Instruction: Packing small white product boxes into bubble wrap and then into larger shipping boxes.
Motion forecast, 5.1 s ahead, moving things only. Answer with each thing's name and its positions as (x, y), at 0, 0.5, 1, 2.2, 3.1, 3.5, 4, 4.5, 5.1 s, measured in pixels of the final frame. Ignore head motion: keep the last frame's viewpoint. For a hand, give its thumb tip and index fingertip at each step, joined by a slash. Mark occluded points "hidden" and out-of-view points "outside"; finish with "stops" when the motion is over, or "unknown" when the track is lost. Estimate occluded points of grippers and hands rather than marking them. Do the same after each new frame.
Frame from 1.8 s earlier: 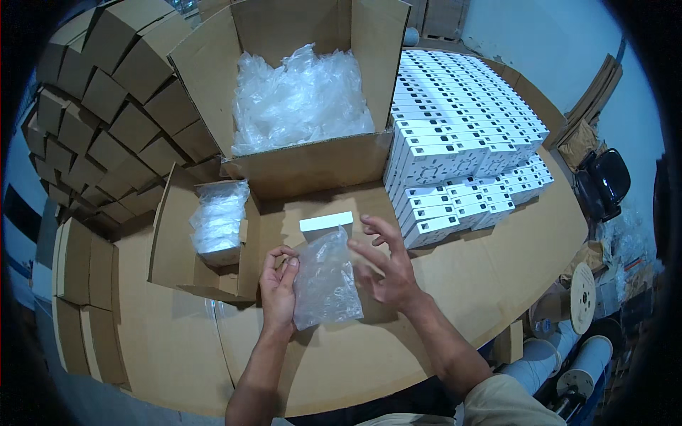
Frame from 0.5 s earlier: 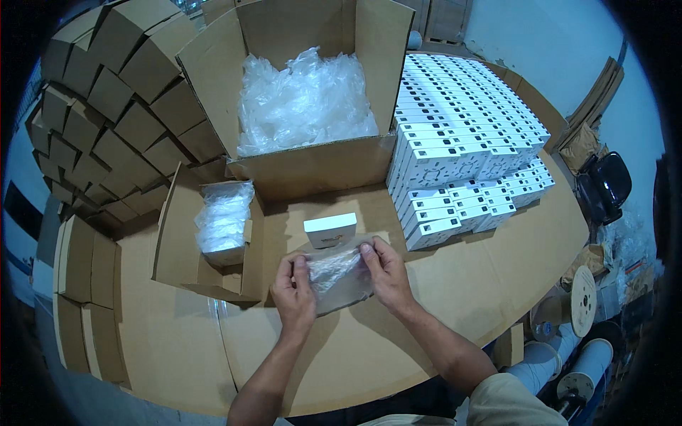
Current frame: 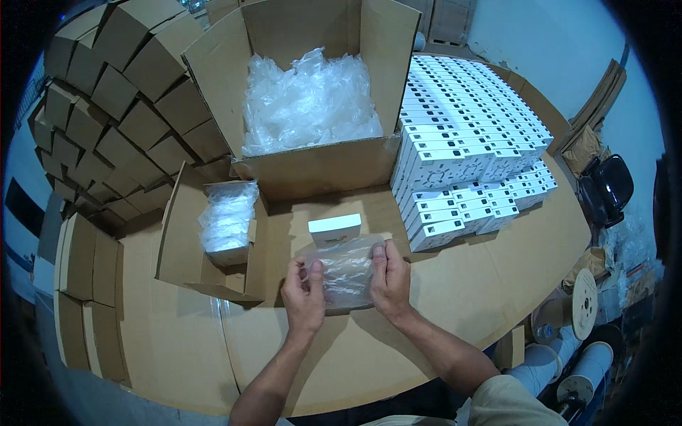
clear plastic wrap bag: (345, 274) (349, 281) (345, 285) (342, 290) (334, 270) (336, 272) (336, 274) (335, 278) (324, 269)
small white product box with logo: (335, 229) (335, 229) (335, 229) (335, 229) (335, 227) (345, 206) (342, 216) (339, 241) (322, 239)
left hand: (312, 262)/(318, 263) (316, 262)/(324, 265) (337, 269)/(327, 260) (353, 289)/(333, 261) (346, 280)/(320, 258) (347, 283)/(325, 260) (347, 283)/(325, 261) (345, 282)/(325, 259) (309, 250)/(311, 248)
right hand: (377, 247)/(375, 257) (377, 249)/(380, 239) (364, 261)/(366, 250) (350, 283)/(333, 266) (359, 239)/(356, 215) (368, 224)/(381, 205) (373, 224)/(382, 211) (367, 232)/(372, 219) (353, 240)/(354, 227)

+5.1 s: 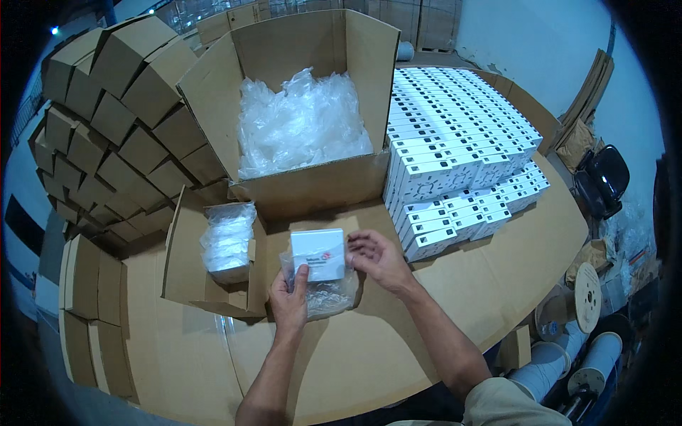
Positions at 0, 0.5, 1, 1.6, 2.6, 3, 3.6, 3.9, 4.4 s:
clear plastic wrap bag: (321, 284) (327, 278) (330, 283) (325, 269) (327, 275) stops
small white product box with logo: (318, 256) (326, 270) (331, 287) (326, 272) (328, 277) stops
left hand: (305, 267)/(307, 264) (310, 267)/(309, 266) (297, 266)/(313, 265) (320, 271)/(310, 255) (307, 266)/(296, 278) (307, 264)/(295, 276) (307, 266)/(294, 260) (307, 273)/(294, 259) (331, 282)/(323, 261)
right hand: (347, 255)/(347, 243) (341, 257)/(336, 250) (347, 255)/(337, 255) (343, 267)/(337, 249) (346, 258)/(354, 257) (351, 276)/(342, 268) (344, 275)/(337, 261) stops

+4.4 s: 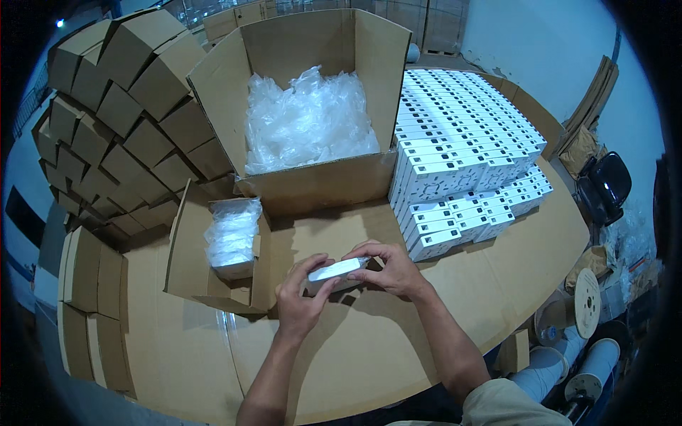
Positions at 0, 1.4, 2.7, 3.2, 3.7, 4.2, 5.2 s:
clear plastic wrap bag: (337, 274) (230, 251) (230, 272) stops
small white product box with logo: (337, 275) (236, 251) (231, 274) stops
left hand: (337, 279)/(329, 258) (339, 355)/(317, 325) (339, 351)/(314, 322) (338, 350)/(314, 322) (337, 346)/(314, 315) (328, 297)/(322, 271) (335, 266)/(326, 242)
right hand: (351, 277)/(346, 261) (267, 257)/(264, 243) (250, 276)/(244, 254) (258, 271)/(255, 253) (265, 270)/(268, 235) (418, 253)/(422, 239) (491, 251)/(502, 225)

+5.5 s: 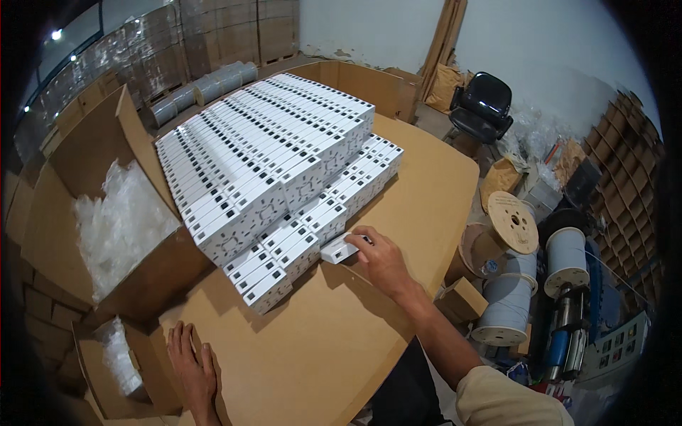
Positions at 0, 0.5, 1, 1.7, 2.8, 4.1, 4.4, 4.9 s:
small white product box with logo: (343, 248) (324, 288) (220, 343) (173, 330) (194, 324) (187, 328) stops
left hand: (203, 350)/(188, 330) (205, 348)/(190, 329) (199, 357)/(190, 342) (178, 341)/(165, 329) (196, 348)/(175, 326) (117, 219)/(106, 206) (111, 214)/(103, 211) (104, 207)/(96, 207)
right hand: (359, 255)/(349, 239) (344, 288)/(331, 273) (246, 344)/(226, 328) (206, 333)/(195, 318) (230, 331)/(214, 297) (227, 332)/(215, 302) stops

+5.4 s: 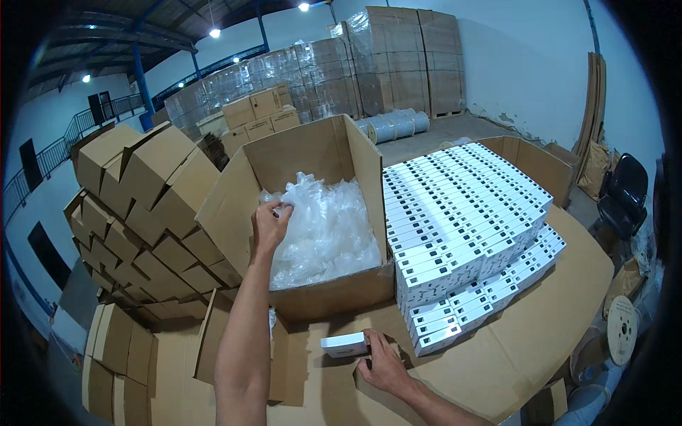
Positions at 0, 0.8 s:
left hand: (292, 206)/(283, 208) (278, 198)/(277, 199)

